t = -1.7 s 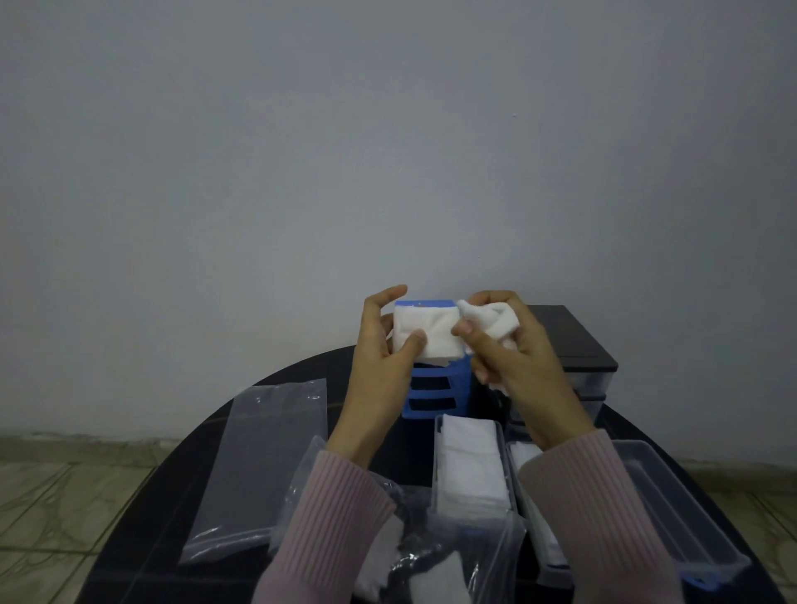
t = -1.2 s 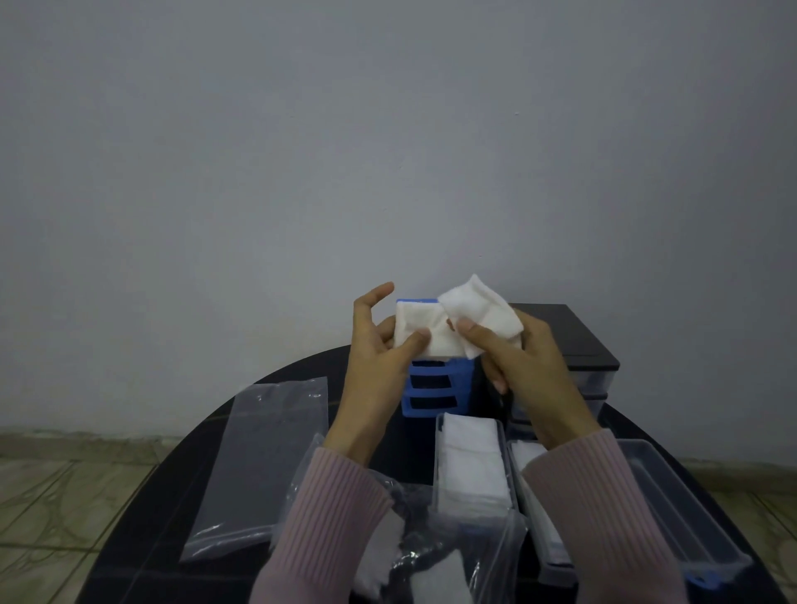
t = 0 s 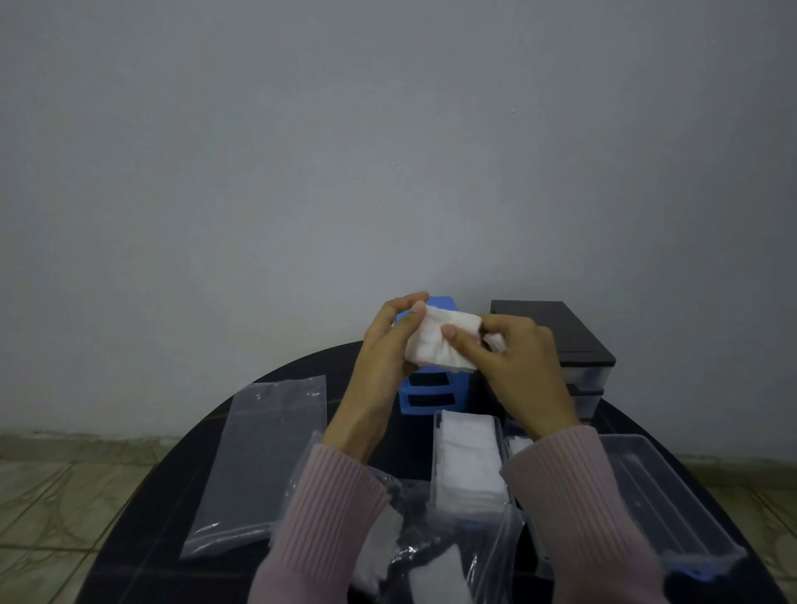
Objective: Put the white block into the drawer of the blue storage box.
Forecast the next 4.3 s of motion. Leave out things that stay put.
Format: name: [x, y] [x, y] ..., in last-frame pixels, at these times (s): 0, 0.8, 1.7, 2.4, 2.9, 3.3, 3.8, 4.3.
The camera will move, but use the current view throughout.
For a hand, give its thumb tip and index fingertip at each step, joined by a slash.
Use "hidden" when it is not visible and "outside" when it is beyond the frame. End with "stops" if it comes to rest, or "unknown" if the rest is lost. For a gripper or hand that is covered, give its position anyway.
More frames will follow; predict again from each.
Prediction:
small stack of white cotton pads: [443, 338] [441, 331] [439, 318] [451, 314] [612, 411] [664, 495] [639, 509] [657, 529]
left hand: [424, 307]/[434, 291] [416, 320]/[406, 296] [425, 297]/[423, 282] [435, 323]/[432, 273] [504, 340]/[515, 309] [606, 391]/[629, 365] [545, 353]/[566, 330] [435, 376]/[453, 356]
right hand: [442, 324]/[452, 340] [452, 308]/[458, 299] [436, 310]/[466, 296] [464, 316]/[460, 294] [629, 397]/[637, 385] [679, 477]/[683, 466] [651, 476]/[633, 452] [590, 486]/[573, 490]

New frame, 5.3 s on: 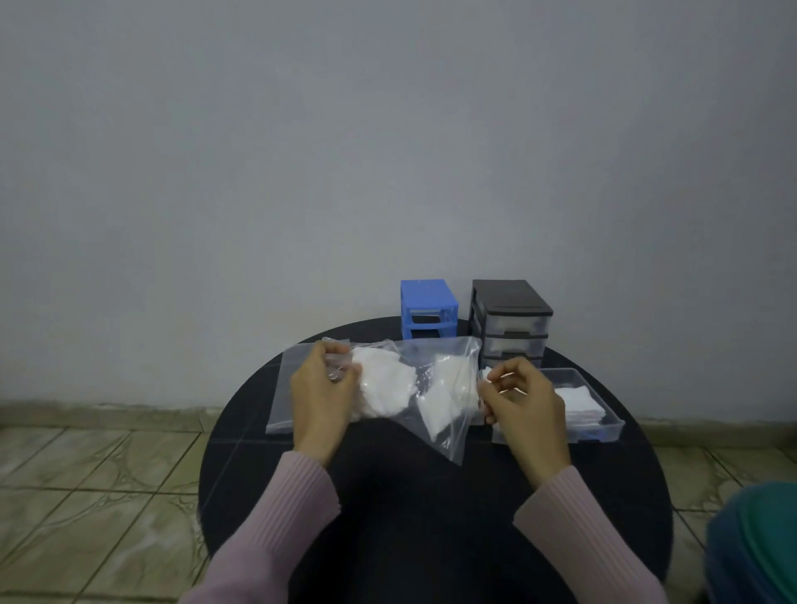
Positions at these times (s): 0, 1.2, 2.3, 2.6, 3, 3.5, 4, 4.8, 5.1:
crumpled clear plastic bag: [405, 386] [410, 390] [421, 409] [421, 407] [399, 393] [379, 417] [356, 408] [389, 416] [372, 399]
loose bunch of white cotton pads: [386, 382] [405, 385] [425, 415] [439, 416] [475, 391] [440, 398] [421, 405] [448, 378] [462, 378]
left hand: [355, 359]/[349, 345] [375, 373]/[373, 339] [399, 397]/[404, 353] [399, 389]/[402, 347] [370, 380]/[358, 342] [355, 408]/[346, 356] [326, 352]/[322, 342] [382, 375]/[391, 380] [445, 360]/[455, 360]
right hand: [480, 378]/[488, 377] [425, 392]/[420, 364] [416, 414]/[412, 412] [423, 418]/[423, 406] [469, 391]/[471, 374] [437, 405]/[433, 402] [416, 413]/[416, 413] [441, 382]/[446, 374] [449, 371]/[454, 363]

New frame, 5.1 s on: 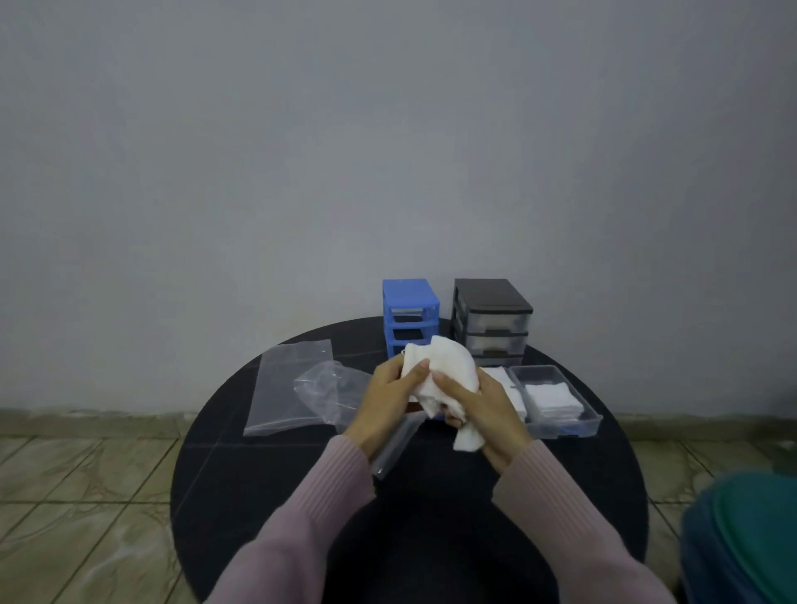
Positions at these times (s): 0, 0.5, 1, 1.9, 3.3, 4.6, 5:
loose bunch of white cotton pads: [443, 375] [468, 377] [478, 382] [470, 382] [475, 387] [463, 398] [463, 401]
left hand: [426, 357]/[436, 358] [441, 361]/[454, 360] [466, 402]/[459, 372] [439, 381]/[444, 369] [456, 394]/[455, 379] [440, 394]/[428, 354] [440, 377]/[453, 378]
right hand: [430, 369]/[436, 361] [462, 375]/[471, 363] [467, 378]/[473, 368] [465, 378]/[462, 374] [472, 388]/[464, 380] [454, 394]/[455, 394] [453, 398]/[452, 386]

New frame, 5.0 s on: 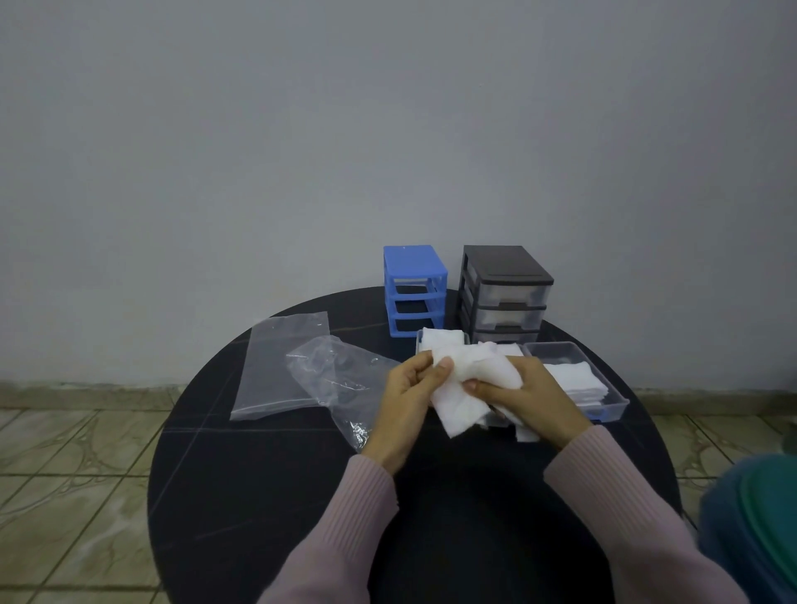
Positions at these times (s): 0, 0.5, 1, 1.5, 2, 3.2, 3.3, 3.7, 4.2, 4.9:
loose bunch of white cotton pads: [474, 384] [477, 382] [469, 371] [465, 365] [473, 364] [466, 360] [466, 359] [475, 359] [456, 371] [460, 356]
left hand: [448, 358]/[463, 359] [439, 357]/[451, 353] [422, 357]/[437, 349] [437, 351]/[447, 348] [409, 348]/[422, 343] [453, 366]/[466, 362] [452, 369]/[465, 361] [438, 366]/[430, 341] [435, 350]/[449, 363] [427, 352]/[434, 348]
right hand: [462, 380]/[461, 366] [468, 375]/[470, 363] [466, 360]/[474, 351] [461, 356]/[473, 340] [466, 361]/[474, 348] [450, 359]/[466, 330] [453, 358]/[464, 327] [479, 330]/[482, 327] [442, 362]/[446, 347] [477, 352]/[481, 341]

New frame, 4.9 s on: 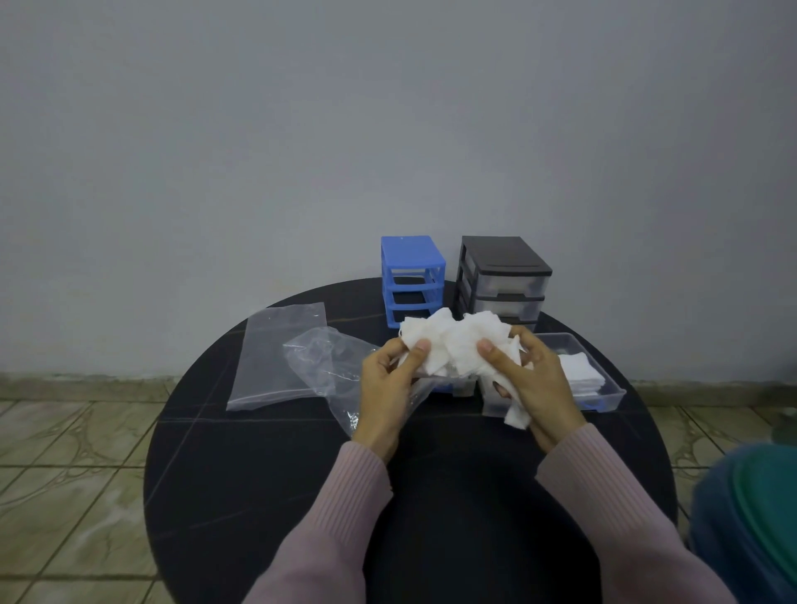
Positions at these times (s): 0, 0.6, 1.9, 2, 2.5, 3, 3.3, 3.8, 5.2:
left hand: [426, 342]/[433, 338] [434, 347]/[447, 336] [420, 335]/[439, 341] [419, 337]/[438, 341] [419, 334]/[438, 336] [414, 334]/[435, 338] [429, 346]/[445, 347] [431, 344]/[448, 352] [439, 345]/[442, 338]
right hand: [476, 342]/[479, 331] [468, 348]/[470, 344] [467, 348]/[476, 352] [470, 351]/[479, 355] [468, 356]/[476, 364] [486, 338]/[490, 345] [477, 342]/[484, 359] [473, 328]/[482, 333] [455, 330]/[464, 330]

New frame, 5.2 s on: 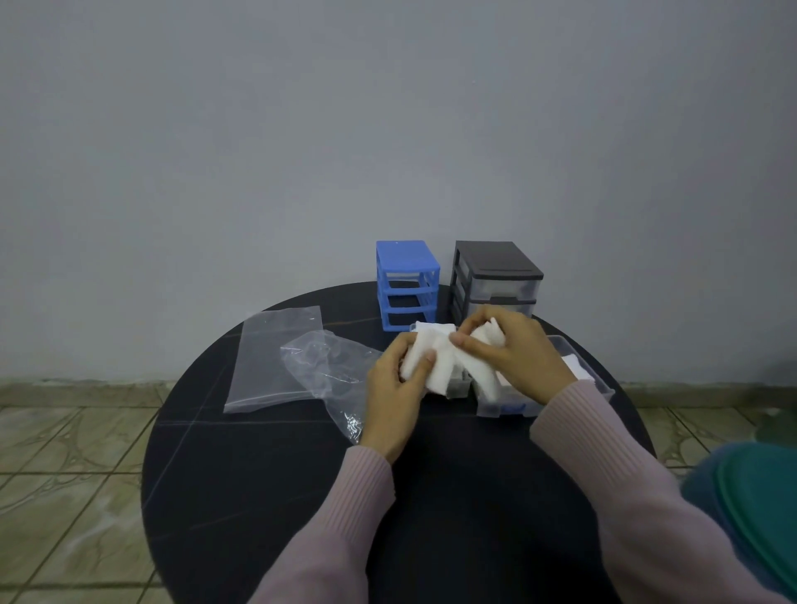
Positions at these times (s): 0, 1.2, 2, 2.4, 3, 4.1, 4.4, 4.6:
loose bunch of white cotton pads: [446, 357] [444, 358] [442, 345] [441, 351] [434, 347] [434, 353] [430, 349] [436, 346]
left hand: [434, 347]/[438, 340] [438, 345]/[445, 333] [412, 348]/[441, 346] [448, 348]/[444, 339] [430, 339]/[429, 342] [416, 333]/[416, 311] [417, 344]/[400, 305] [417, 346]/[391, 306]
right hand: [450, 332]/[459, 332] [439, 335]/[455, 338] [461, 356]/[459, 318] [463, 366]/[447, 340] [477, 348]/[467, 350] [436, 343]/[450, 355] [458, 337]/[448, 321] [467, 331]/[484, 305]

